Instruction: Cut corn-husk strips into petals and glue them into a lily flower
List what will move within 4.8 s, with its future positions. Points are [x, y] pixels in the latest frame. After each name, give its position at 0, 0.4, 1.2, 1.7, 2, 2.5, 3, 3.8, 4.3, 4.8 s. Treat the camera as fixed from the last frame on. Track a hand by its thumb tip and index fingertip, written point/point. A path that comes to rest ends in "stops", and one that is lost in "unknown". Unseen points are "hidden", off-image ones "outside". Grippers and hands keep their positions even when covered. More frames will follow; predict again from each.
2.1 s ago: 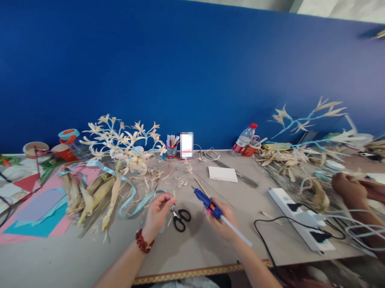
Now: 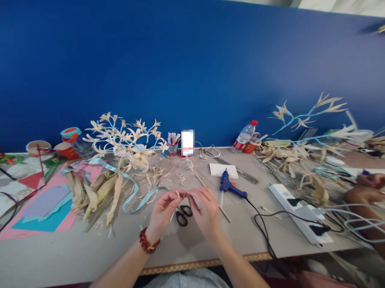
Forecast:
right hand: [191, 197]/[185, 195] [191, 198]/[184, 198] [185, 194]/[185, 195] [184, 194]/[184, 195] [183, 195]/[184, 196] [183, 195]/[183, 195] [183, 194]/[182, 195] [182, 199]/[181, 199] [182, 201]/[179, 199] [184, 202]/[180, 199]

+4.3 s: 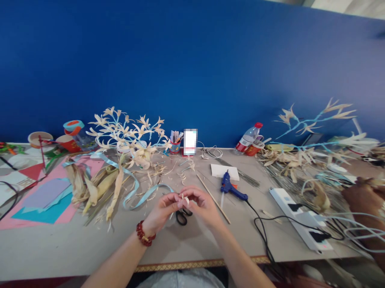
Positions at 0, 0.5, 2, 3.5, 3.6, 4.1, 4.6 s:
small corn-husk petal piece: [182, 197] [180, 197] [179, 194] [182, 194] [182, 194] [173, 184] [172, 184]
left hand: [182, 202]/[181, 203] [181, 201]/[181, 202] [179, 202]/[182, 205] [181, 202]/[182, 206] [181, 201]/[181, 205] [174, 190]/[176, 194] [174, 189]/[175, 191]
right hand: [184, 200]/[181, 198] [186, 201]/[182, 198] [182, 199]/[182, 200] [183, 198]/[184, 202] [183, 199]/[183, 201] [197, 192]/[197, 195] [187, 185]/[186, 186]

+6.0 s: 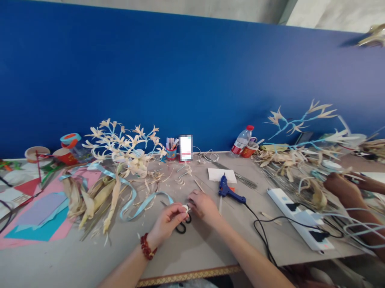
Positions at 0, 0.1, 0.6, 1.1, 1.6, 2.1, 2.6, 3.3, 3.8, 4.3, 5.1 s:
small corn-husk petal piece: [185, 208] [185, 207] [178, 199] [176, 197] [172, 194] [172, 193] [172, 193] [172, 194] [171, 192] [172, 192] [167, 195]
bundle of thin metal wires: [241, 178] [241, 178] [241, 178] [241, 178] [241, 178] [244, 177] [238, 168] [244, 169] stops
left hand: [185, 213]/[186, 218] [184, 213]/[186, 217] [178, 204]/[180, 210] [177, 203]/[179, 208] [174, 200]/[174, 202] [174, 200]/[175, 201] [174, 200]/[174, 201] [174, 200]/[174, 202] [173, 196]/[173, 199] [173, 197]/[173, 200] [170, 201]/[170, 205]
right hand: [190, 204]/[189, 203] [190, 203]/[189, 203] [210, 190]/[209, 188] [230, 198]/[230, 189] [257, 187]/[252, 186] [258, 181]/[253, 178] [250, 174]/[250, 174] [256, 163]/[256, 166] [228, 190]/[225, 188] [237, 200]/[234, 193] [248, 179]/[248, 175]

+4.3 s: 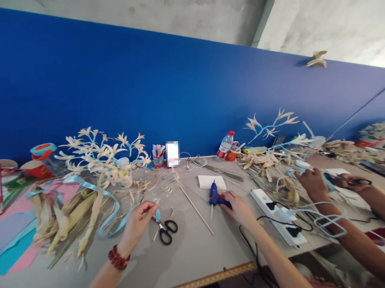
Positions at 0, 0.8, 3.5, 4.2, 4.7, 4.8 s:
left hand: [157, 206]/[158, 210] [154, 211]/[155, 215] [143, 210]/[144, 208] [157, 216]/[162, 217] [138, 220]/[144, 220] [139, 222]/[144, 220]
right hand: [223, 204]/[220, 197] [232, 182]/[232, 178] [303, 212]/[302, 211] [230, 187]/[232, 187] [232, 187]/[232, 183] [237, 191]/[238, 187]

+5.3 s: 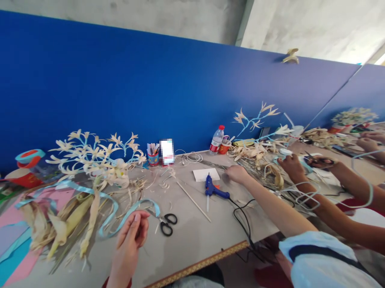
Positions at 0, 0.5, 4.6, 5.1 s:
right hand: [230, 174]/[229, 176] [227, 172]/[227, 170] [223, 174]/[223, 170] unknown

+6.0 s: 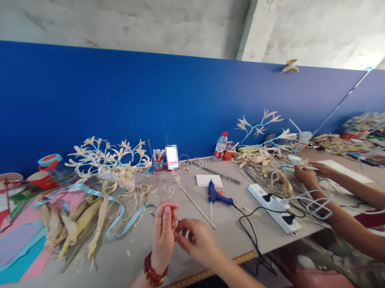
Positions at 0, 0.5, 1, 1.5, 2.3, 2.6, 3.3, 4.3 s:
few thin metal wire stems: [157, 181] [190, 196] [201, 199] [177, 183] [152, 178] [160, 167] [177, 177] [173, 176]
left hand: [169, 207]/[176, 209] [190, 220]/[193, 218] [195, 228]/[198, 232] [177, 222]/[182, 222] [166, 220]/[173, 218] [173, 208]/[178, 210] [182, 216]/[188, 221] [175, 216]/[180, 220]
right hand: [176, 234]/[176, 234] [185, 211]/[187, 220] [194, 214]/[194, 221] [190, 172]/[191, 172] [189, 162]/[190, 161] [188, 189]/[190, 189] [181, 208]/[184, 207] [197, 184]/[198, 186]

